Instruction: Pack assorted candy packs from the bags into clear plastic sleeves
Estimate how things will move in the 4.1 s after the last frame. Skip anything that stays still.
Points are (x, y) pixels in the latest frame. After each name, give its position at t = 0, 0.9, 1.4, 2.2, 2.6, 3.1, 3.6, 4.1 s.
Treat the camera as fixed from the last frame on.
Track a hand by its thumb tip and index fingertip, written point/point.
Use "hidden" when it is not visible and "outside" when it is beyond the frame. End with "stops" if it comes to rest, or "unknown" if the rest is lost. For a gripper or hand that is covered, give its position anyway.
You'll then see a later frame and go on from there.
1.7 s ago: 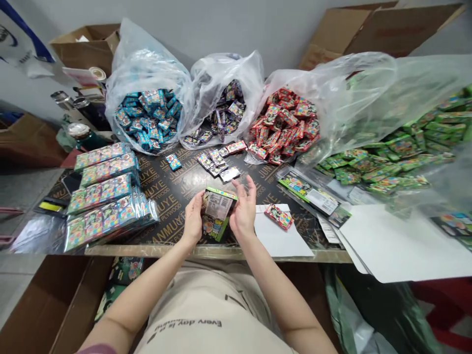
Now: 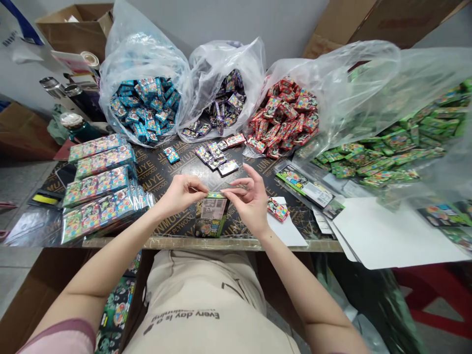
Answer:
clear sleeve of candy packs with green card: (212, 214) (206, 213) (207, 215) (210, 182) (205, 211) (203, 216) (201, 217) (199, 216)
left hand: (207, 194)/(209, 196) (204, 196)/(209, 197) (209, 196)/(205, 200) (185, 186)/(176, 170) (207, 189)/(209, 188) (203, 202)/(208, 200) (202, 201)/(199, 204) (200, 201)/(198, 201)
right hand: (228, 191)/(245, 166) (210, 194)/(211, 155) (206, 191)/(204, 157) (235, 185)/(255, 169) (215, 195)/(223, 166) (220, 205)/(214, 191) (211, 188)/(214, 190) (203, 195)/(202, 174)

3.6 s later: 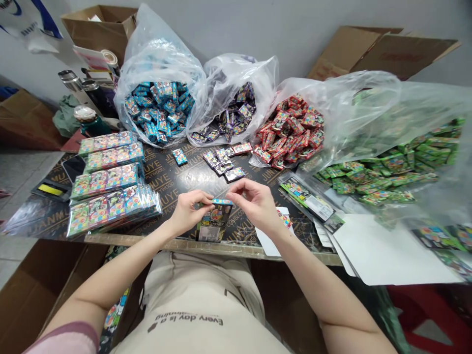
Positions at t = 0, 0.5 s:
right hand: (227, 193)/(230, 195) (217, 199)/(217, 178)

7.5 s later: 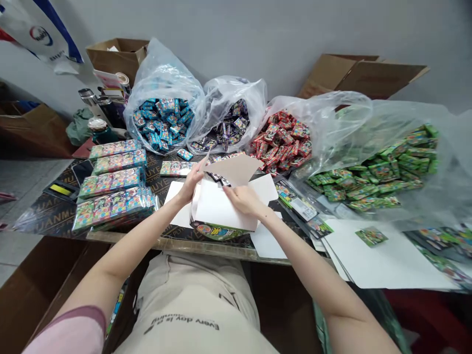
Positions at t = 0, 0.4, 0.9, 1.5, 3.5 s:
green printed candy display box: (223, 200) (216, 207) (215, 209) (214, 213) (226, 175)
stack of sleeved candy packs: (112, 209) (112, 209) (112, 209) (112, 209) (121, 206)
left hand: (203, 168)/(214, 160) (205, 194)/(193, 173) (201, 196)/(194, 183) (201, 197)/(197, 186) unknown
right hand: (223, 186)/(231, 204) (202, 204)/(209, 211) (233, 188)/(244, 171) (219, 198)/(220, 184) (152, 178)/(157, 187)

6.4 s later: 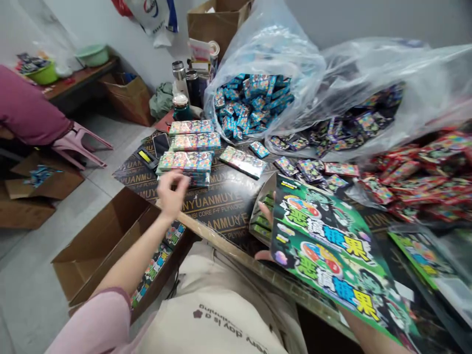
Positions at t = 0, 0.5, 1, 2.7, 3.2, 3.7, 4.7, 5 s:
green printed candy display box: (324, 246) (395, 212) (395, 212) (395, 212) (395, 212) (395, 212) (309, 209) (302, 207)
stack of sleeved candy packs: (185, 165) (187, 167) (208, 185) (373, 180) (341, 195) (311, 205) (305, 211) (305, 211)
left hand: (189, 182)/(186, 180) (163, 158)/(170, 173) (193, 187)/(190, 173) unknown
right hand: (242, 235)/(244, 205) (214, 152)/(207, 164) (220, 192)/(225, 172) (354, 211)/(434, 157) (334, 214)/(350, 172) (306, 223)/(303, 187) (360, 244)/(364, 222) (439, 258)/(387, 219)

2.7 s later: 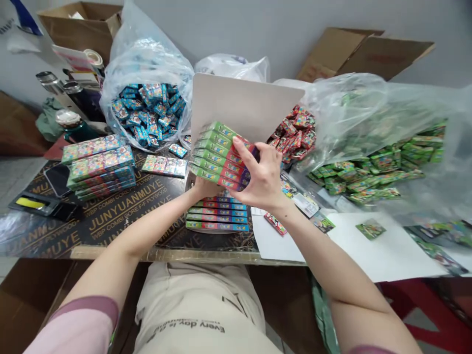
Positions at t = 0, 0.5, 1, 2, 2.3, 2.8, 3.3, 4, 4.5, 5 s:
green printed candy display box: (225, 182) (225, 182) (225, 182) (216, 189) (216, 188) (215, 213) (216, 204) (209, 199) (208, 196) (212, 190)
stack of sleeved candy packs: (223, 157) (219, 172) (214, 185) (214, 191) (214, 191) hidden hidden hidden hidden hidden
right hand: (227, 181)/(236, 135) (224, 187)/(215, 155) (216, 200)/(206, 173) (248, 199)/(249, 183) (276, 189)/(258, 175) (238, 261)/(246, 260) (238, 240)/(241, 250) (235, 233)/(224, 219) (231, 230)/(222, 215) (222, 203)/(224, 182)

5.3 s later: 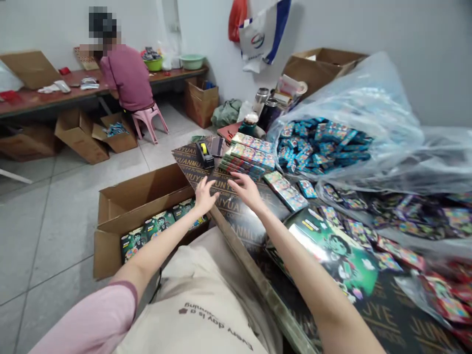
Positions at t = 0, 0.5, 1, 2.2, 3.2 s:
green printed candy display box: (328, 256) (328, 256) (328, 256) hidden (285, 261)
left hand: (218, 193)/(216, 182) (210, 163)/(208, 160) (209, 164)/(208, 160) unknown
right hand: (229, 180)/(229, 173) (208, 155)/(207, 158) (213, 166)/(212, 170) outside (271, 322)/(260, 318)

